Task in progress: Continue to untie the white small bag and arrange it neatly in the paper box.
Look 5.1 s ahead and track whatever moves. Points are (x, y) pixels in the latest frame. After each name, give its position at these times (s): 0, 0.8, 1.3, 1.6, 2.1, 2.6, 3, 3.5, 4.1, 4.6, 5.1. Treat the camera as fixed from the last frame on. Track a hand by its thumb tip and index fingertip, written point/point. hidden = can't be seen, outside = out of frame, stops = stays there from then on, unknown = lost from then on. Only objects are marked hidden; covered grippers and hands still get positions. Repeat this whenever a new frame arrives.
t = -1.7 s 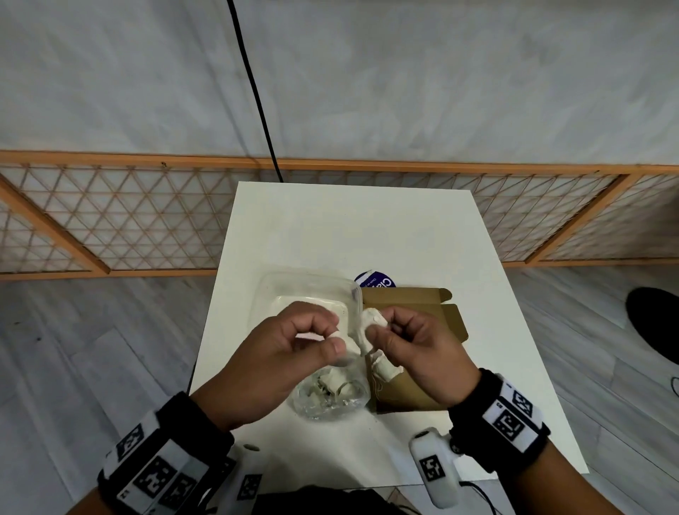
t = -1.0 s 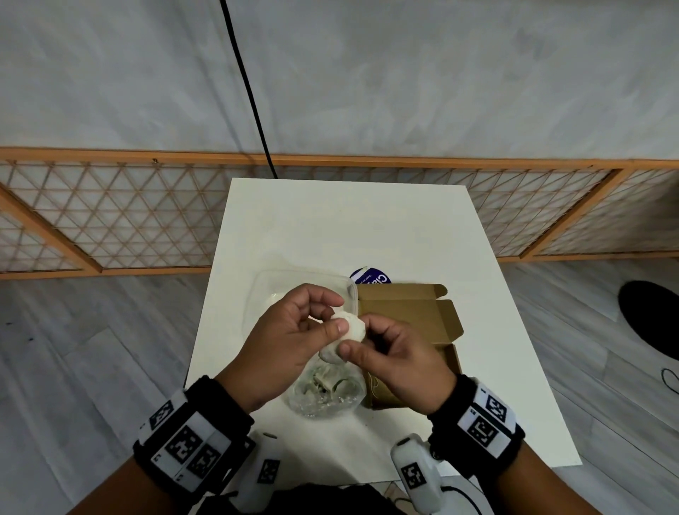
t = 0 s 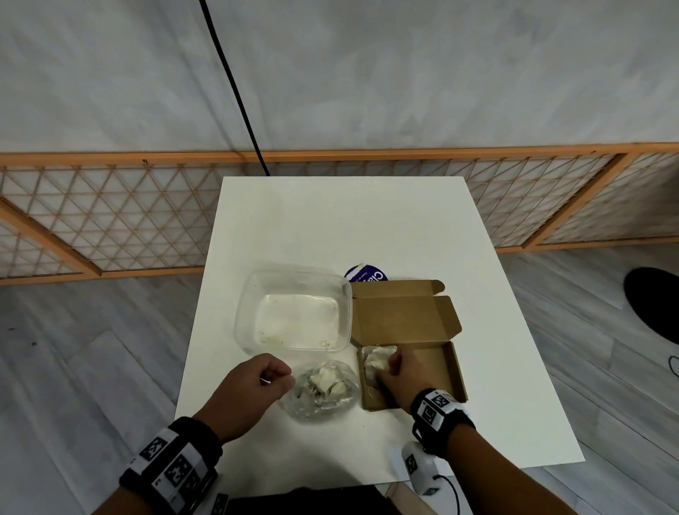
small white sachets: hidden hidden hidden hidden hidden (319, 339) (316, 324) (296, 331) (276, 339) (285, 358) (320, 343)
left hand: (290, 379)/(289, 377) (281, 378)/(278, 381) (277, 381)/(274, 383) (279, 383)/(279, 386) (301, 392)/(299, 380) (291, 371)/(288, 356) (309, 332)/(312, 300) (286, 319)/(292, 320) (271, 324)/(276, 324) (285, 333)/(289, 334) (316, 360)/(317, 361)
right hand: (378, 375)/(390, 363) (370, 372)/(365, 351) (375, 370)/(377, 375) (399, 393)/(386, 382) (321, 372)/(341, 377) (329, 343)/(337, 344) (322, 333)/(328, 339) (322, 339)/(319, 337) (321, 372)/(319, 370) (344, 319)/(342, 325) (326, 330)/(330, 338)

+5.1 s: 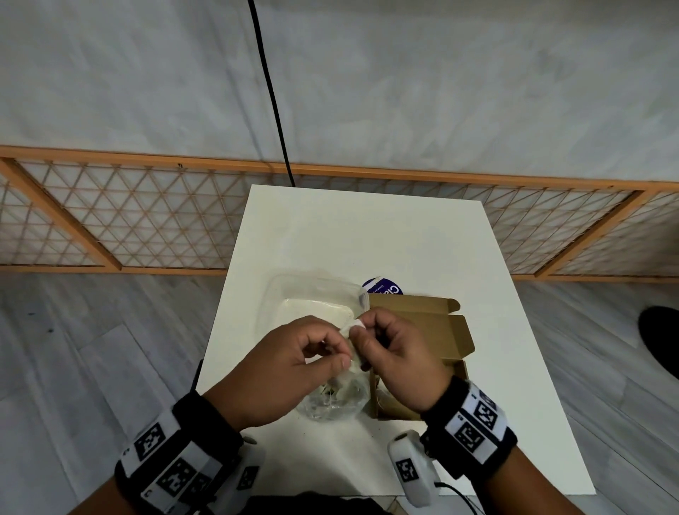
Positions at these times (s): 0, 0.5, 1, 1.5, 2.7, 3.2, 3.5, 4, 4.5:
small white sachets: (348, 342) (339, 348) (351, 334) (339, 332) (297, 338) (343, 364) (352, 343) (350, 357) (382, 332)
left hand: (345, 356)/(346, 358) (327, 346)/(328, 344) (342, 335)/(345, 339) (335, 320)/(336, 304) (293, 320)/(299, 319) (343, 356)/(345, 351) (348, 365)/(350, 362) (351, 336)/(355, 334) (358, 331)/(358, 309)
right hand: (354, 330)/(356, 339) (354, 342)/(355, 312) (359, 330)/(357, 330) (347, 332)/(348, 333) (352, 372)/(359, 375) (360, 349)/(360, 357) (371, 332)/(371, 338) (367, 347)/(370, 352) (378, 348)/(381, 334)

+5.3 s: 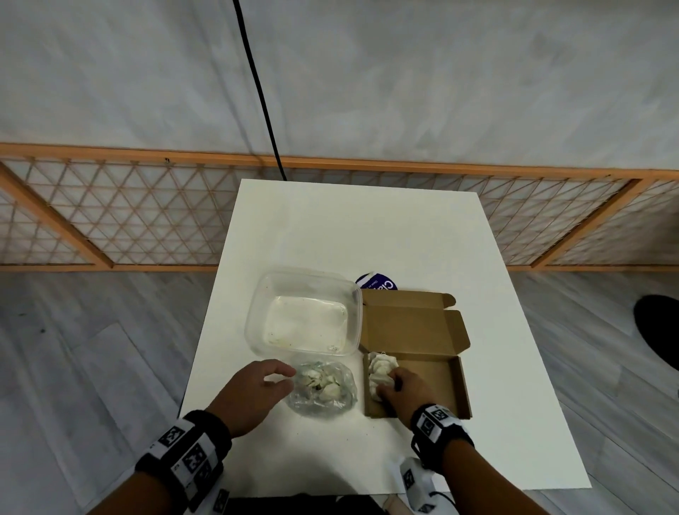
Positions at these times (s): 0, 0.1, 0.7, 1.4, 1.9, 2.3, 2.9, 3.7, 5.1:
small white sachets: (380, 382) (378, 381) (377, 384) (380, 390) (384, 397) stops
small white sachets: hidden hidden hidden hidden (343, 335) (344, 322) (343, 334) (329, 322) (339, 317)
left hand: (291, 382)/(297, 373) (296, 383)/(302, 376) (299, 389)/(299, 381) (306, 389)/(301, 372) (328, 346)/(328, 317) (349, 332)/(347, 308) (315, 277)/(326, 263) (323, 304)/(328, 301) (328, 314)/(327, 317)
right hand: (380, 385)/(389, 388) (378, 384)/(388, 387) (379, 369)/(393, 369) (338, 362)/(338, 365) (356, 327)/(358, 337) (361, 311)/(359, 323) (354, 327)/(352, 338) (344, 310)/(342, 318) (359, 313)/(357, 304)

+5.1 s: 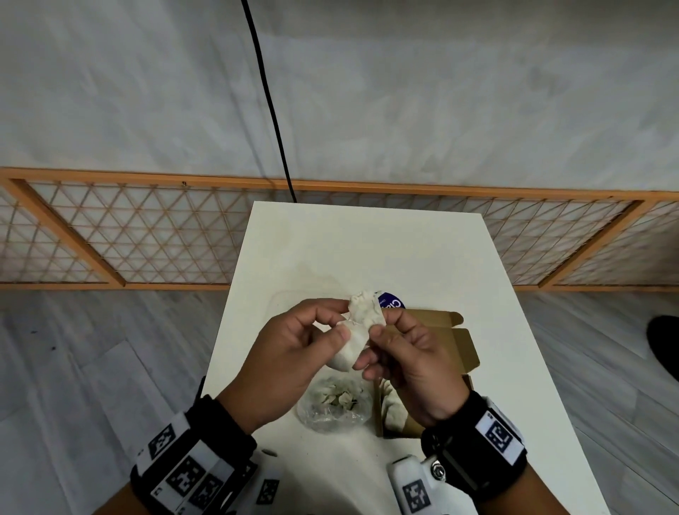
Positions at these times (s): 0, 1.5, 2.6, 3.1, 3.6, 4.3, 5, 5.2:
small white sachets: (353, 333) (316, 334) (368, 348) (362, 353) (372, 341) (391, 417) hidden hidden
left hand: (343, 330)/(342, 333) (309, 325)/(316, 301) (356, 348)/(367, 337) (355, 341)/(364, 329) (365, 343)/(360, 308) (299, 393)/(301, 384) (314, 401)/(315, 387) (310, 405)/(318, 385)
right hand: (372, 329)/(369, 321) (362, 362)/(363, 365) (398, 311)/(387, 308) (384, 329)/(378, 332) (373, 355)/(375, 351) (397, 419)/(403, 418) (331, 397)/(327, 389) (326, 396)/(328, 389)

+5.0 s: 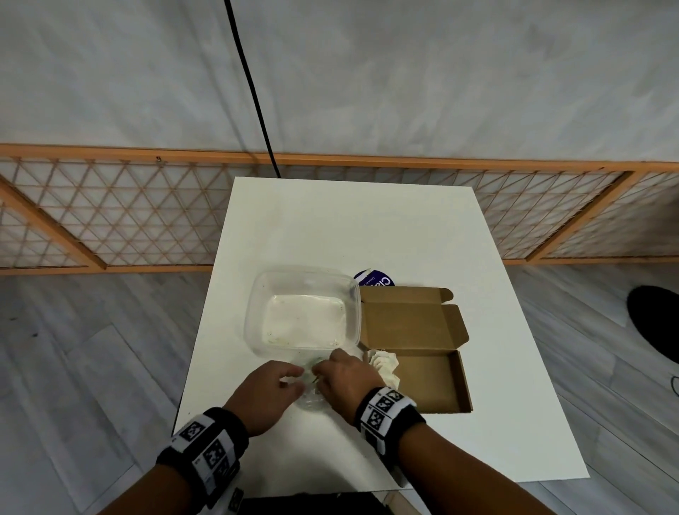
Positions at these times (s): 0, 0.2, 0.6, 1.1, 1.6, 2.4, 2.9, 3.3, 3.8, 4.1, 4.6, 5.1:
small white sachets: hidden hidden hidden hidden (339, 342) (341, 335) (319, 324) (326, 353) (348, 321) (350, 316) (334, 325) (294, 334)
left hand: (302, 383)/(302, 368) (298, 386)/(305, 366) (299, 381)/(304, 361) (303, 388)/(309, 371) (298, 390)/(296, 365) (329, 325)/(336, 326) (310, 314)/(322, 305) (332, 334)/(341, 331) (346, 327)/(352, 320) (333, 314)/(338, 311) (335, 311)/(341, 307) (293, 314)/(305, 303)
right hand: (319, 378)/(315, 369) (314, 376)/(316, 370) (329, 368)/(334, 374) (321, 376)/(323, 370) (345, 335)/(342, 343) (366, 320)/(358, 303) (385, 308)/(375, 308) (385, 292)/(383, 277) (367, 305)/(367, 278) (369, 307)/(369, 284) (349, 315)/(353, 292) (332, 363)/(331, 357)

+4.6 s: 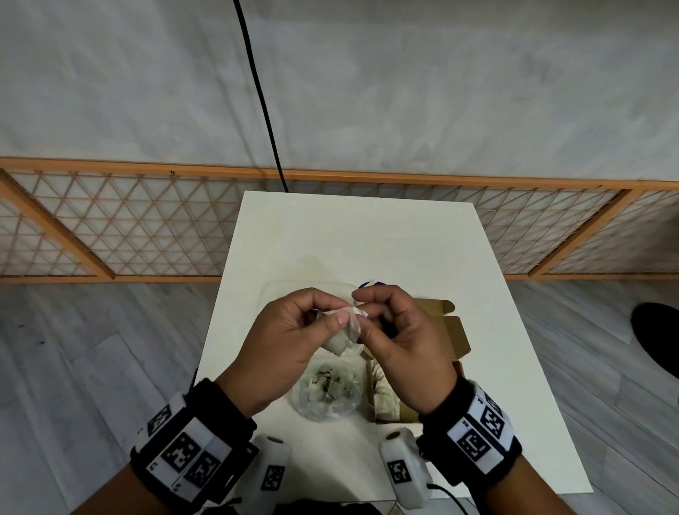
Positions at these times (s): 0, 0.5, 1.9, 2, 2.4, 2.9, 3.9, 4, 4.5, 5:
small white sachets: (342, 329) (302, 337) (354, 322) (350, 320) (355, 313) (342, 323) (408, 371) stops
left hand: (342, 315)/(348, 312) (303, 318)/(314, 308) (345, 309)/(356, 303) (343, 306)/(354, 300) (348, 310)/(358, 302) (333, 308)/(342, 299) (291, 386)/(293, 379) (293, 389)/(296, 382) (306, 392)/(309, 379) (303, 392)/(302, 373)
right hand: (355, 319)/(359, 298) (337, 369)/(336, 364) (365, 325)/(371, 307) (366, 321)/(370, 306) (372, 305)/(374, 306) (343, 333)/(347, 323) (407, 375)/(420, 379) (407, 369)/(421, 371) (339, 383)/(336, 379) (324, 366)/(327, 370)

